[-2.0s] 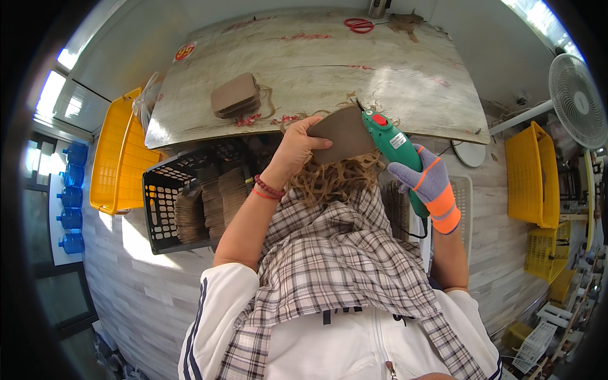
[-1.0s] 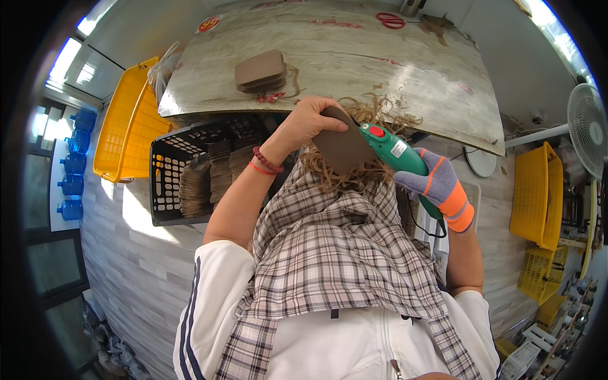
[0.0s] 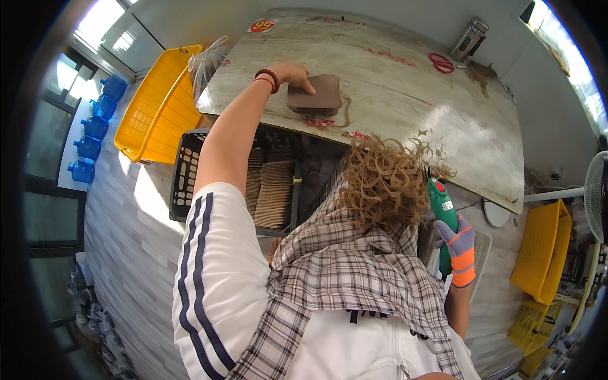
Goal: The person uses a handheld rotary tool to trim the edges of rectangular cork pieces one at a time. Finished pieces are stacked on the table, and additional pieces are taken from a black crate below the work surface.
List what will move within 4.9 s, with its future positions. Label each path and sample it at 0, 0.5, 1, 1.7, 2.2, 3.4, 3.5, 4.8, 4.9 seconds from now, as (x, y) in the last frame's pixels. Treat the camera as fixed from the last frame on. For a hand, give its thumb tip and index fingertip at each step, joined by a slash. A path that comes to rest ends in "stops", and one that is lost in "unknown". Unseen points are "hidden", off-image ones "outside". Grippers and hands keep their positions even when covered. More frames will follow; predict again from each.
green electric cutter: (442, 207) (437, 200) (440, 200) (457, 208) (455, 208) (453, 215) stops
short stack of cork pieces: (314, 99) (338, 113) (331, 108) (243, 149) (245, 161) (174, 71) (180, 78) (279, 150) (281, 150)
left hand: (311, 92)/(305, 75) (334, 122)/(332, 89) (325, 120)/(325, 85) (233, 154)/(230, 133) (243, 162)/(243, 148) (179, 72)/(177, 65) (182, 78)/(178, 69) (277, 160)/(285, 144) (279, 160)/(287, 144)
right hand: (438, 222)/(444, 218) (431, 215)/(438, 210) (435, 212)/(440, 207) (452, 223)/(452, 221) (451, 222)/(453, 222) (448, 229)/(450, 229) stops

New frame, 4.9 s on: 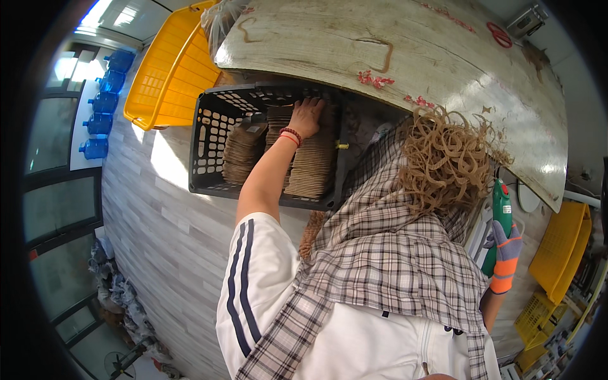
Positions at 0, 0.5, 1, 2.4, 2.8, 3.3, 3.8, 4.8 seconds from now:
left hand: (313, 120)/(323, 101) (289, 106)/(287, 98) (315, 110)/(302, 100) (316, 114)/(298, 97) (239, 141)/(228, 144) (234, 174)/(234, 159) (215, 168)/(189, 171) (246, 178)/(240, 178)
right hand: (495, 222)/(497, 223) (497, 221)/(498, 221) (496, 222)/(498, 222) (500, 227)/(500, 227) (505, 226)/(504, 226) (507, 223)/(503, 221) (506, 225)/(502, 223) (499, 210)/(499, 211)

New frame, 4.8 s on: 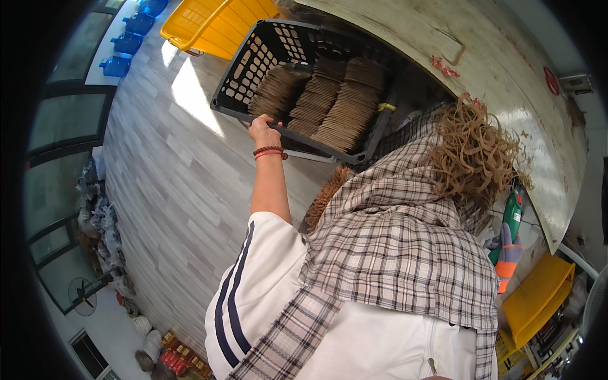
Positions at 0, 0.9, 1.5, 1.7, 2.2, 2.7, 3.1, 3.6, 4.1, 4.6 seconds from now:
green electric cutter: (513, 214) (511, 210) (512, 206) (514, 201) (515, 210) (522, 223) (524, 235) (524, 243) (526, 249) (525, 252)
black plastic crate: (304, 91) (291, 101) (285, 102) (287, 96) (280, 113) (271, 118) stops
tall stack of cork pieces: hidden hidden hidden hidden hidden (259, 104) (254, 102) (255, 96) (250, 100) (246, 103)
left hand: (267, 119)/(261, 118) (254, 134)/(241, 132) (242, 138)/(242, 136) (250, 132)/(244, 134) (242, 143)/(235, 141) (240, 106)/(240, 111) (253, 97)/(234, 119) (271, 85)/(241, 94) (278, 83)/(252, 75) (246, 96)/(231, 99)
right hand: (506, 224)/(505, 225) (504, 221)/(503, 222) (510, 218)/(507, 213) (511, 216)/(508, 210) (508, 219)/(508, 222) (516, 229)/(516, 231) (518, 241)/(517, 240) (519, 245)/(519, 245) (522, 248)/(521, 253) (520, 248)/(519, 254)

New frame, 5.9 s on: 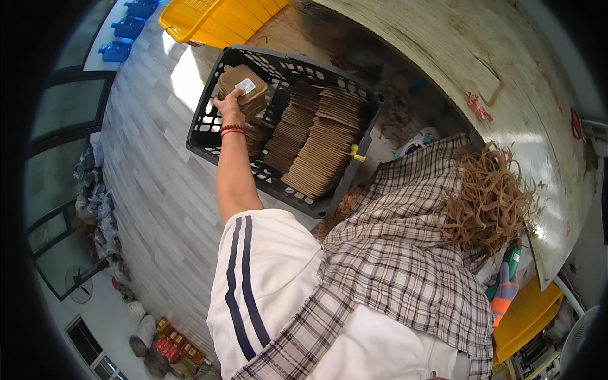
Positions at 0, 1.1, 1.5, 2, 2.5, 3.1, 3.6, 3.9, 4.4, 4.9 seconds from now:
green electric cutter: (511, 260) (497, 262) (496, 259) (503, 256) (502, 263) (504, 270) (501, 267) stops
tall stack of cork pieces: (243, 92) (534, 127) (524, 103) (535, 143) stops
tall stack of cork pieces: (256, 136) (256, 136) (256, 136) (256, 136) (260, 122) (251, 117) (248, 128) (250, 126) (253, 125) (249, 133)
left hand: (244, 88)/(221, 91) (500, 100)/(529, 127) (522, 92)/(506, 72) (514, 66)/(516, 58) (247, 111)/(248, 100) (279, 103)/(282, 98) (260, 112)/(250, 110) (239, 124)/(224, 134) (243, 123)/(224, 134) (252, 126)/(231, 134)
right hand: (505, 264)/(503, 266) (488, 265)/(489, 265) (488, 264)/(490, 265) (493, 262)/(493, 261) (500, 260)/(500, 261) (499, 269)/(499, 270) stops

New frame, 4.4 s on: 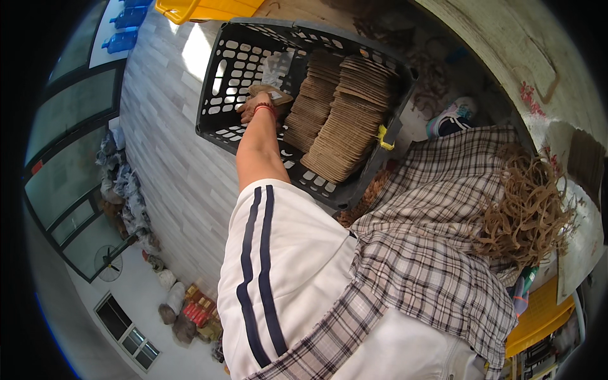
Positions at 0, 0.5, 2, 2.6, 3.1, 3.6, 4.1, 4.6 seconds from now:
green electric cutter: (525, 280) (529, 277) (522, 267) (520, 264) (517, 262) (523, 262) (552, 267) (553, 280)
tall stack of cork pieces: (269, 103) (265, 111) (574, 88) (574, 72) hidden hidden hidden hidden
brown cork piece: hidden hidden hidden hidden (585, 143) (591, 143) hidden (598, 198)
left hand: (259, 100)/(238, 114) (270, 102)/(247, 112) (516, 55)/(566, 90) unknown
right hand: (522, 278)/(522, 278) (524, 278)/(523, 278) (512, 270)/(513, 270) (512, 266)/(514, 266) (509, 265)/(513, 265) (513, 266)/(522, 263) (540, 274)/(546, 266) (543, 288)/(546, 276)

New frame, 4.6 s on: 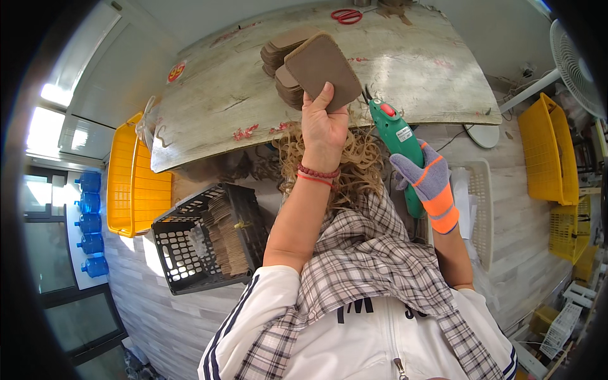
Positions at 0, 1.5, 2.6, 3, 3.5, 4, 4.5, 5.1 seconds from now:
green electric cutter: (399, 139) (406, 153) (386, 163) (372, 155) (396, 153) (394, 158) (395, 137) (406, 128)
brown cork piece: (323, 73) (345, 127) (321, 150) (327, 166) (243, 116) stops
brown cork piece: hidden (305, 69) (305, 69) (305, 69) (305, 69) (308, 67) (315, 61) (352, 79)
left hand: (326, 84)/(313, 73) (335, 137)/(340, 117) (319, 137)/(318, 127) (330, 152)/(335, 128) (238, 109)/(226, 98) (298, 76)/(281, 63) (318, 76)/(309, 66) (354, 94)/(348, 84)
right hand: (392, 157)/(398, 149) (405, 175)/(411, 158) (390, 186)/(394, 170) (376, 180)/(381, 164) (393, 171)/(399, 162) (392, 174)/(400, 163) (389, 156)/(397, 147) (399, 147)/(405, 142)

